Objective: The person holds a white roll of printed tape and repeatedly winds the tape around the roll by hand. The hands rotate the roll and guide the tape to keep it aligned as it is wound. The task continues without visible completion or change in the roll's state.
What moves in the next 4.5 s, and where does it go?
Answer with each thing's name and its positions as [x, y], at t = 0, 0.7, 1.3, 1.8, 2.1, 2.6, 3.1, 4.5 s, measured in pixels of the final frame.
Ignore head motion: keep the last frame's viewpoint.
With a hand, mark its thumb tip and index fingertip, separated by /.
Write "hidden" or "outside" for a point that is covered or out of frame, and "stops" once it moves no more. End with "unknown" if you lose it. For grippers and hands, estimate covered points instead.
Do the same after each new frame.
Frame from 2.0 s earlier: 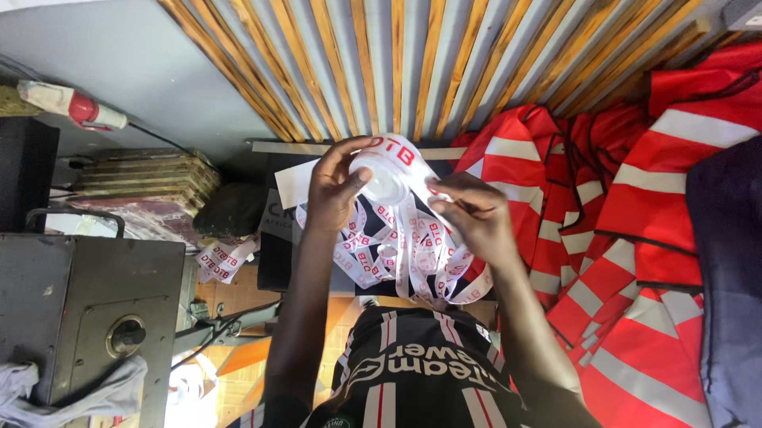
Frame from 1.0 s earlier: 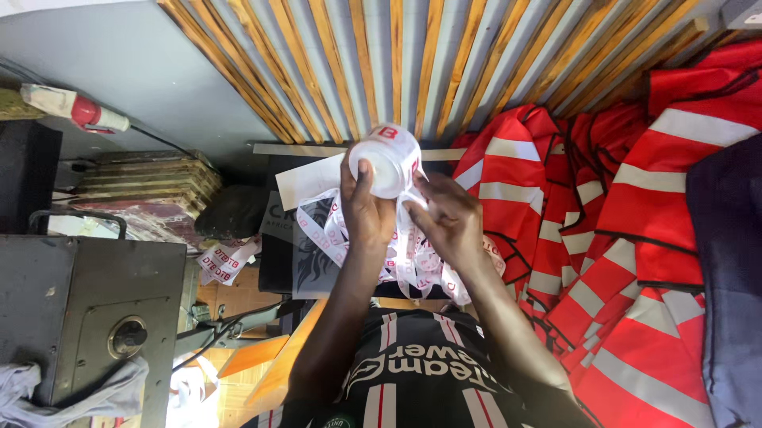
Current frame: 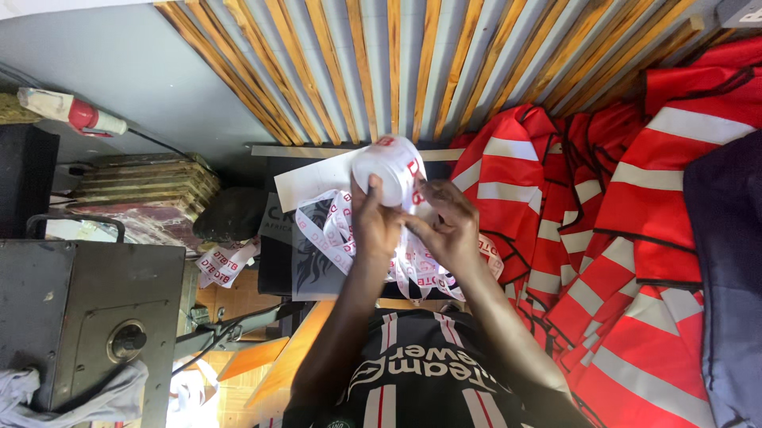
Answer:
white roll of tape with red DTB print: [387, 171] [429, 225] [409, 203] [405, 205] [395, 195] [401, 204] [408, 195] [386, 175]
left hand: [374, 169]/[359, 151] [415, 221]/[417, 197] [407, 205]/[400, 170] [400, 216]/[399, 180] [391, 203]/[385, 165] [407, 210]/[409, 179] [390, 199]/[385, 157] [375, 175]/[361, 156]
right hand: [398, 215]/[415, 185] [458, 207]/[449, 192] [476, 216]/[455, 207] [444, 216]/[441, 183] [434, 210]/[430, 199] [426, 220]/[421, 190] [421, 213]/[422, 173] [399, 198]/[412, 164]

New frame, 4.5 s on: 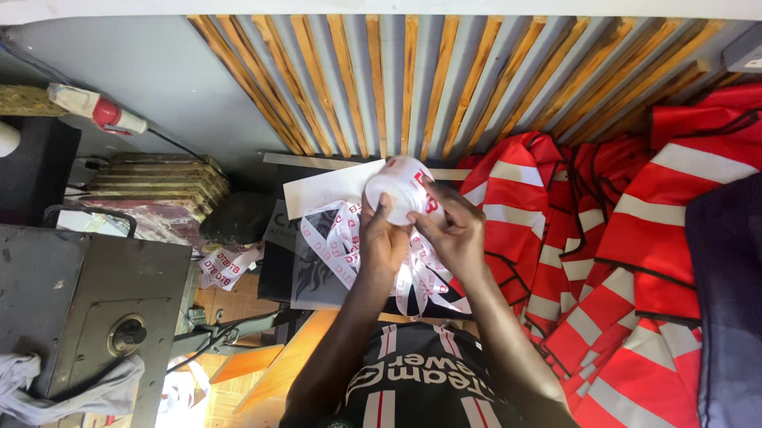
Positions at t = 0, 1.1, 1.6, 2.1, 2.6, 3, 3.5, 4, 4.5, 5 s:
white roll of tape with red DTB print: [396, 191] [413, 202] [397, 181] [396, 193] [406, 196] [381, 211] [380, 197] [401, 203] [410, 213] [391, 194]
left hand: [385, 190]/[373, 172] [423, 223]/[414, 175] [394, 190]/[372, 151] [386, 182]/[393, 157] [380, 203]/[374, 182] [391, 223]/[400, 193] [379, 197]/[368, 159] [412, 202]/[411, 172] [416, 227]/[409, 184] [360, 190]/[362, 168]
right hand: [407, 215]/[422, 183] [429, 223]/[432, 196] [416, 222]/[425, 193] [432, 232]/[435, 207] [422, 220]/[433, 194] [438, 228]/[434, 203] [399, 239]/[412, 205] [425, 224]/[424, 193] [426, 232]/[425, 203] [412, 231]/[424, 209]

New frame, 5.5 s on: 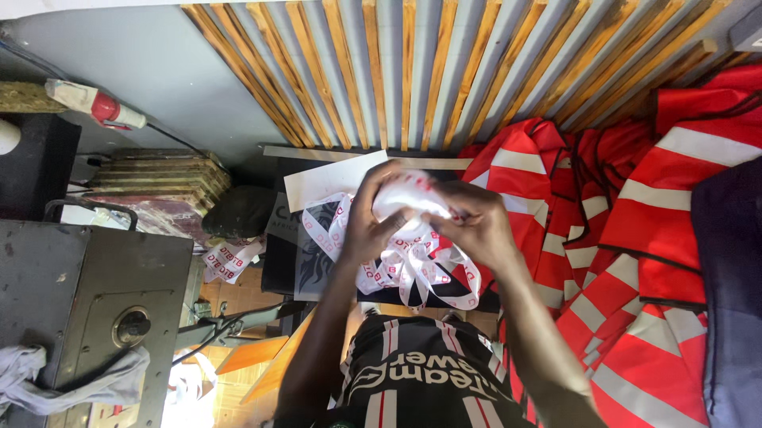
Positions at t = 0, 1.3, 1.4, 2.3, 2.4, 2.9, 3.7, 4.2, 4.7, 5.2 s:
white roll of tape with red DTB print: [406, 201] [395, 179] [399, 180] [393, 182] [398, 181] [395, 188] [386, 210] [387, 192] [407, 212] [405, 189]
left hand: [417, 213]/[400, 168] [378, 168]/[382, 144] [376, 172]/[375, 151] [366, 179]/[363, 160] [372, 182]/[371, 166] [388, 197]/[395, 156] [393, 218]/[396, 181] [383, 188]/[376, 156] [422, 228]/[425, 194] [392, 183]/[387, 158]
right hand: [424, 218]/[428, 190] [419, 231]/[425, 195] [404, 226]/[424, 183] [417, 212]/[420, 192] [406, 216]/[428, 184] [429, 222]/[433, 198] [439, 226]/[433, 203] [415, 224]/[420, 198] [420, 230]/[421, 196] [415, 232]/[432, 196]

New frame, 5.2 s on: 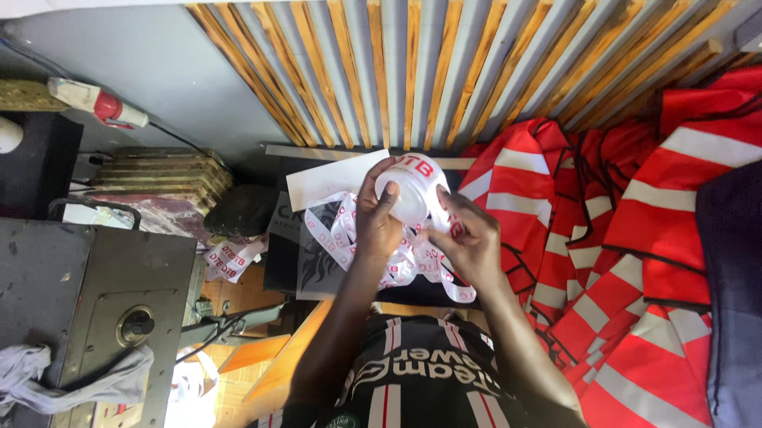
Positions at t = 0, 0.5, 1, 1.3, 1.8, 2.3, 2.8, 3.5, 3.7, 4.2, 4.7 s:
white roll of tape with red DTB print: [408, 189] [393, 185] [387, 176] [396, 178] [414, 177] [392, 184] [398, 188] [414, 198] [403, 195] [401, 184] [393, 220]
left hand: [395, 183]/[389, 159] [399, 188]/[394, 152] [366, 173]/[359, 151] [371, 175]/[371, 160] [396, 184]/[382, 167] [401, 200]/[389, 153] [390, 191]/[372, 165] [423, 222]/[412, 167] [402, 207]/[414, 170] [383, 187]/[379, 170] [399, 225]/[407, 194]
right hand: [418, 232]/[436, 196] [430, 229]/[431, 200] [418, 226]/[420, 200] [406, 223]/[425, 187] [430, 208]/[444, 183] [427, 229]/[434, 198] [440, 211]/[442, 185] [426, 212]/[428, 185] [431, 225]/[432, 194] [412, 217]/[429, 191] [454, 224]/[447, 199]

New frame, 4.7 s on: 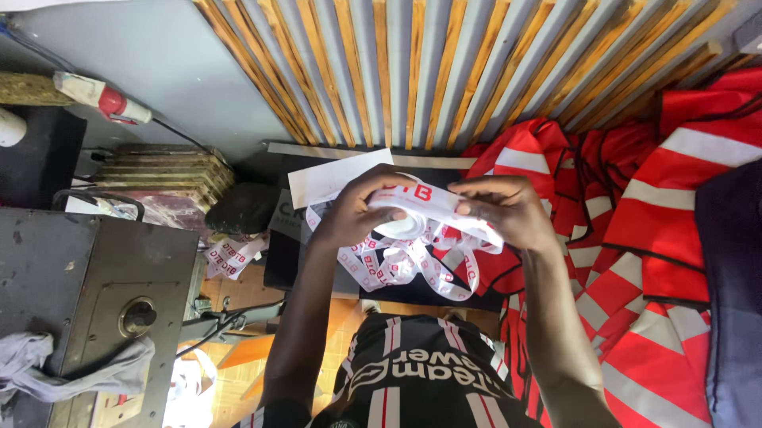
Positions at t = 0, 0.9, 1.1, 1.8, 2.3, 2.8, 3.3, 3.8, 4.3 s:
white roll of tape with red DTB print: [399, 210] [410, 182] [408, 199] [391, 175] [414, 199] [397, 178] [402, 177] [379, 166] [376, 176]
left hand: [404, 215]/[413, 185] [389, 181]/[380, 162] [411, 210]/[421, 180] [369, 169]/[364, 157] [418, 208]/[423, 180] [370, 171]/[374, 150] [372, 176]/[372, 160] [348, 164]/[341, 143] [354, 163]/[339, 145]
right hand: [458, 216]/[452, 191] [426, 208]/[439, 183] [432, 220]/[431, 189] [403, 216]/[421, 183] [433, 213]/[432, 190] [432, 210]/[434, 195] [425, 203]/[431, 186] [431, 196]/[425, 190] [438, 215]/[437, 201]

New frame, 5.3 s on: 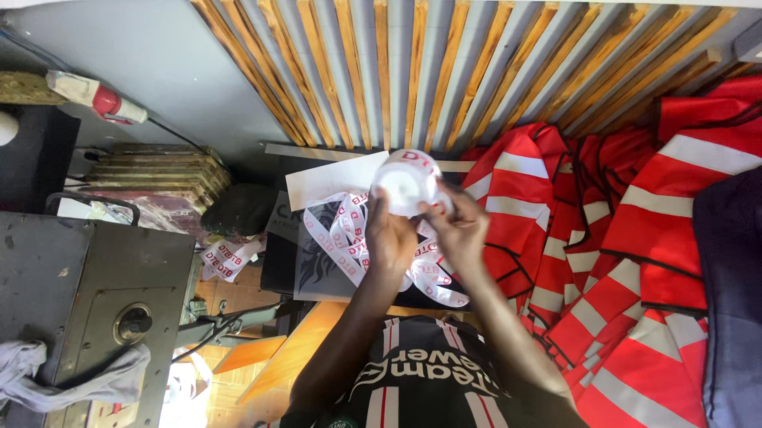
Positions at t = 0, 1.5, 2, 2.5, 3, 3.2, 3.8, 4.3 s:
white roll of tape with red DTB print: [406, 183] [414, 196] [372, 188] [358, 180] [367, 196] [365, 193] [400, 197] [409, 201]
left hand: [379, 189]/[382, 174] [420, 205]/[426, 173] [371, 191]/[381, 169] [352, 180]/[356, 155] [362, 197]/[369, 166] [358, 194]/[357, 154] [391, 199]/[381, 154] [409, 212]/[407, 169]
right hand: [418, 206]/[433, 186] [435, 211]/[437, 182] [476, 218]/[468, 188] [466, 208]/[461, 190] [429, 196]/[425, 184] [426, 217]/[423, 202] [415, 217]/[422, 181] [428, 218]/[425, 184]

